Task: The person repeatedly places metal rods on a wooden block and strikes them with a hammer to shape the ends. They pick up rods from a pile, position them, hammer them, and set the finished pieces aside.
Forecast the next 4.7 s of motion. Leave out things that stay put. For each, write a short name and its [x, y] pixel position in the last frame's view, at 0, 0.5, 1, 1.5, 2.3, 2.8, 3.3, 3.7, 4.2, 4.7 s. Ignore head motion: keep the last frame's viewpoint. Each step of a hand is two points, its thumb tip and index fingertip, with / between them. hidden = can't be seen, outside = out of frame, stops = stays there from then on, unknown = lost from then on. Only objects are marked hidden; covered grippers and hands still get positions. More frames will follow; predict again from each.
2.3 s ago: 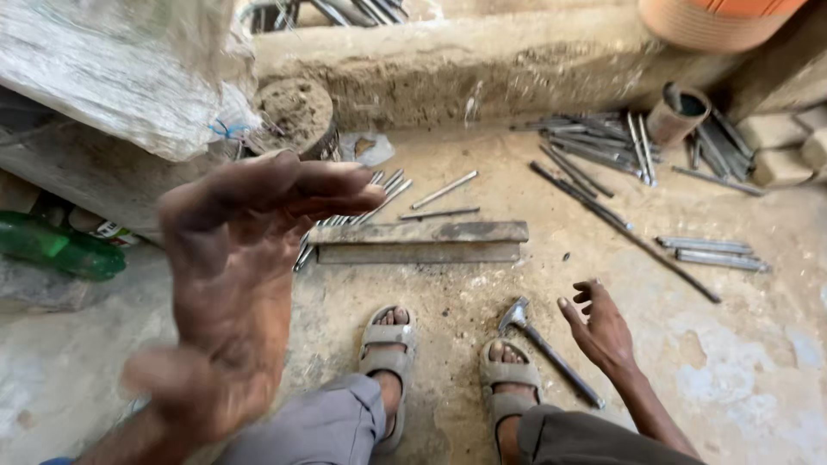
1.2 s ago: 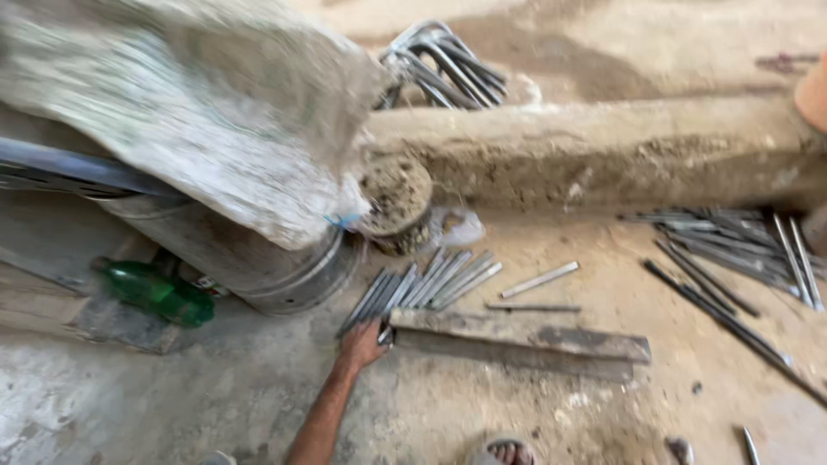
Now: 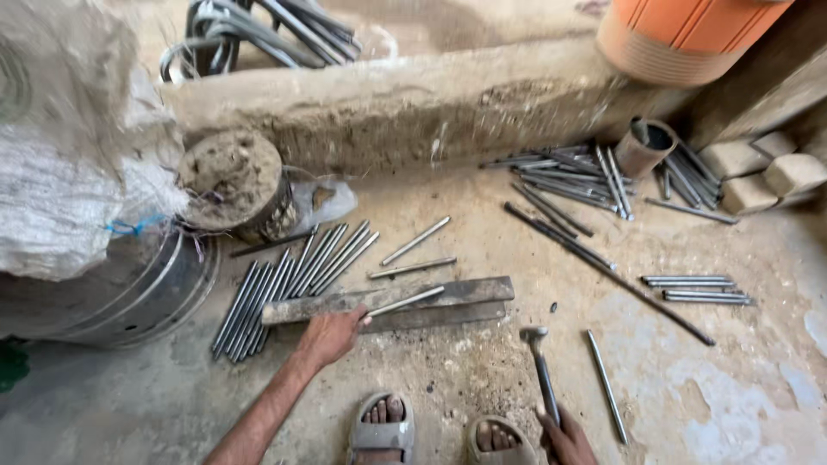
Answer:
hammer with dark handle: [543, 377] [483, 325] [463, 320] [465, 323] [465, 324] [466, 326] [469, 325] [518, 331] [483, 326] [486, 319]
right hand: [534, 398]/[535, 404] [496, 355]/[489, 373] [474, 345]/[477, 371] [476, 350]/[480, 376] [476, 350]/[476, 375] [475, 350]/[478, 377] [484, 355]/[484, 374] [523, 360]/[516, 378] [496, 351]/[494, 374] [501, 337]/[499, 361]

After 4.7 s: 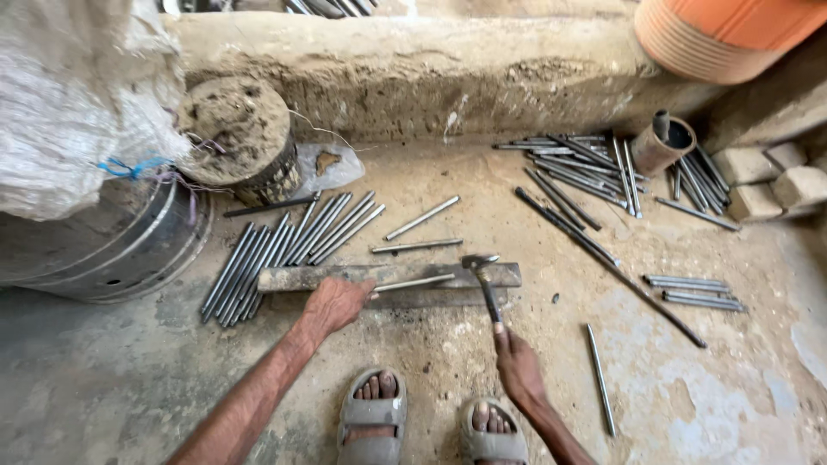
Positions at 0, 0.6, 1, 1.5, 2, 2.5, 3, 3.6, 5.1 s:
hammer with dark handle: [490, 298] [503, 272] [493, 305] [534, 281] [498, 305] [506, 293] [476, 311] [519, 283] [492, 296]
short shiny steel rod: [410, 284] [397, 305] [418, 292] [419, 290] [418, 287] [419, 279] [411, 272] [422, 285] [422, 280]
left hand: [358, 291]/[360, 290] [365, 310]/[361, 306] [372, 311]/[366, 311] [377, 309]/[367, 307] [376, 306]/[370, 301] [377, 298]/[374, 289] [384, 299]/[375, 286] [371, 298]/[379, 287] [383, 295]/[383, 290]
right hand: [502, 317]/[496, 341] [505, 324]/[499, 349] [502, 337]/[494, 360] [527, 331]/[512, 349] [511, 329]/[502, 349] [510, 322]/[503, 350] [488, 342]/[487, 364] [529, 330]/[516, 346] [509, 314]/[506, 332]

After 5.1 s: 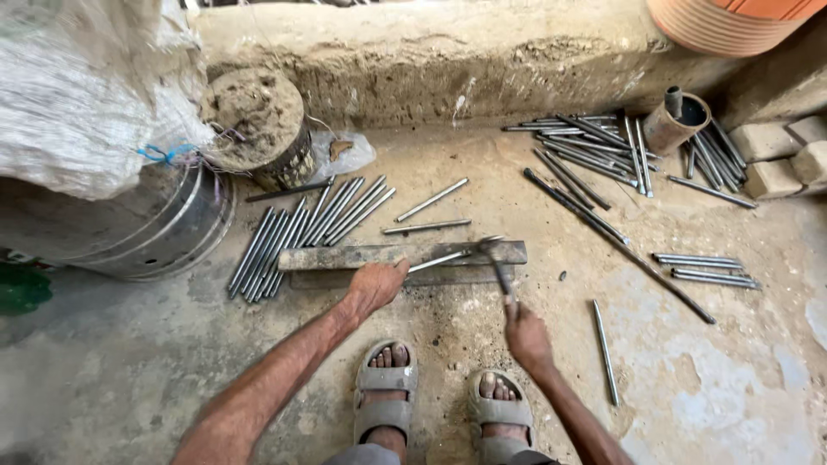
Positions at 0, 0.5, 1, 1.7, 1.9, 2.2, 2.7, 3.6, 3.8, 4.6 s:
hammer with dark handle: [501, 276] [513, 271] [501, 292] [523, 263] [489, 274] [490, 277] [499, 282] [511, 289] [498, 285] [493, 275]
left hand: [397, 277]/[397, 272] [400, 276]/[395, 267] [405, 284]/[401, 275] [384, 280]/[381, 281] [385, 278]/[389, 271] [383, 272]/[394, 259] [398, 288]/[401, 275] [385, 293]/[392, 280] [384, 290]/[395, 274] [383, 289]/[394, 269]
right hand: [518, 294]/[516, 311] [519, 292]/[521, 312] [511, 320]/[507, 342] [521, 296]/[511, 315] [502, 298]/[505, 317] [501, 299]/[506, 314] [512, 307]/[514, 321] [521, 319]/[515, 340] [511, 313]/[505, 334] [501, 298]/[500, 309]

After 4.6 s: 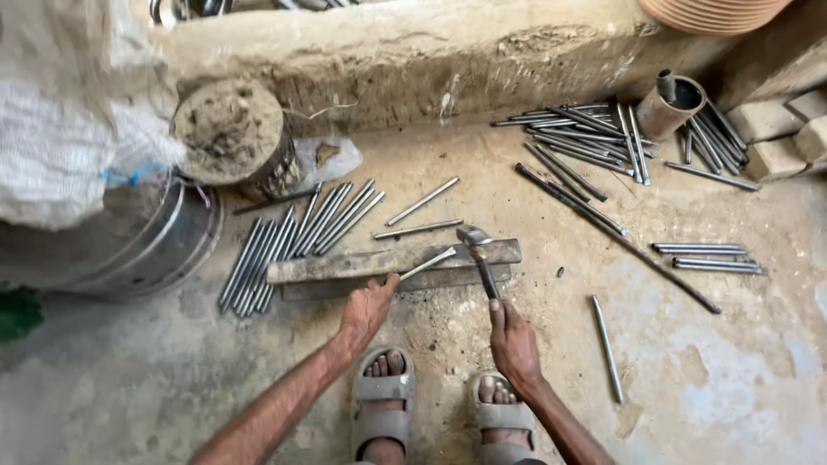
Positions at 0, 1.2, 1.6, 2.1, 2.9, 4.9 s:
hammer with dark handle: [486, 275] [479, 278] [490, 278] [513, 291] [521, 355] [526, 359]
short shiny steel rod: [425, 265] [423, 274] [426, 271] [426, 269] [562, 324] [594, 335]
left hand: [376, 294]/[387, 273] [406, 284]/[398, 301] [409, 278]/[404, 288] [403, 294]/[404, 293] [510, 370]/[508, 366] [351, 424]/[356, 420]
right hand: [495, 298]/[495, 309] [498, 304]/[498, 304] [497, 300]/[496, 307] [524, 322]/[520, 346] [539, 366]/[530, 357] [495, 396]/[504, 390]

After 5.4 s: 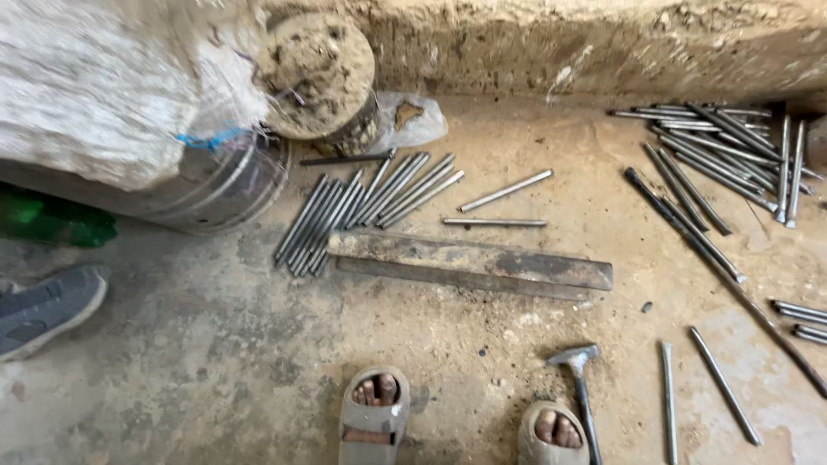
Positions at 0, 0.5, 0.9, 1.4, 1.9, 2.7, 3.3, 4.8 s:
hammer with dark handle: [584, 403] [584, 403] [584, 403] [584, 403] [584, 403] [581, 395] [602, 408] [589, 329]
long metal rail block: [469, 265] [469, 265] [469, 265] [466, 262] [479, 290] [487, 292] stops
short darker steel rod: [495, 222] [495, 222] [495, 222] [495, 222] [495, 222] [499, 224] [510, 287] [509, 287]
left hand: [378, 431]/[379, 429] [338, 406]/[340, 403] [325, 361]/[322, 348] [366, 262]/[377, 226] [382, 277]/[395, 246] [479, 216]/[484, 209] [485, 275]/[486, 260] [469, 291]/[463, 287]
right hand: [558, 438]/[569, 434] [573, 434]/[584, 430] [636, 393]/[649, 387] [557, 266]/[547, 233] [578, 311]/[567, 276] [572, 431]/[588, 419] [591, 418]/[612, 418] [586, 348]/[577, 377]

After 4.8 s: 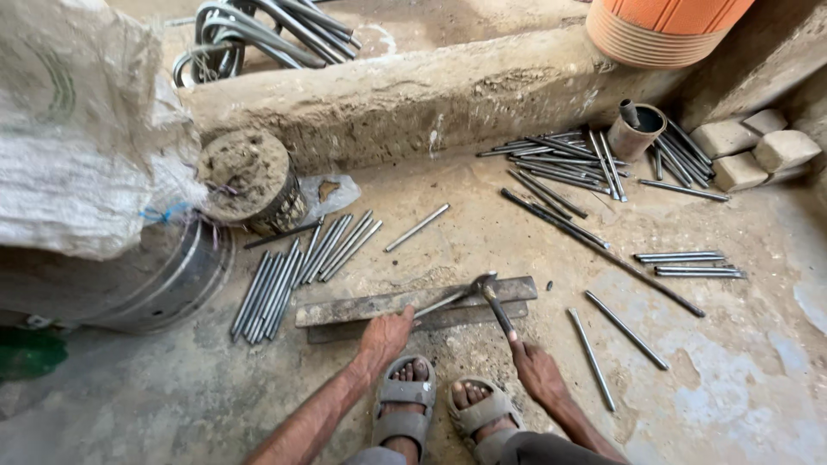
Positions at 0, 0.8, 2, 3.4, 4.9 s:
hammer with dark handle: [499, 313] [538, 289] [492, 325] [472, 310] [484, 326]
short darker steel rod: [438, 305] [436, 304] [432, 330] [420, 310] [430, 315]
left hand: [408, 319]/[402, 317] [402, 322]/[402, 318] [414, 340]/[396, 321] [395, 328]/[386, 327] [415, 328]/[398, 327]
right hand: [508, 334]/[515, 364] [534, 331]/[530, 353] [510, 351]/[510, 376] [490, 339]/[493, 350] [502, 347]/[505, 374]

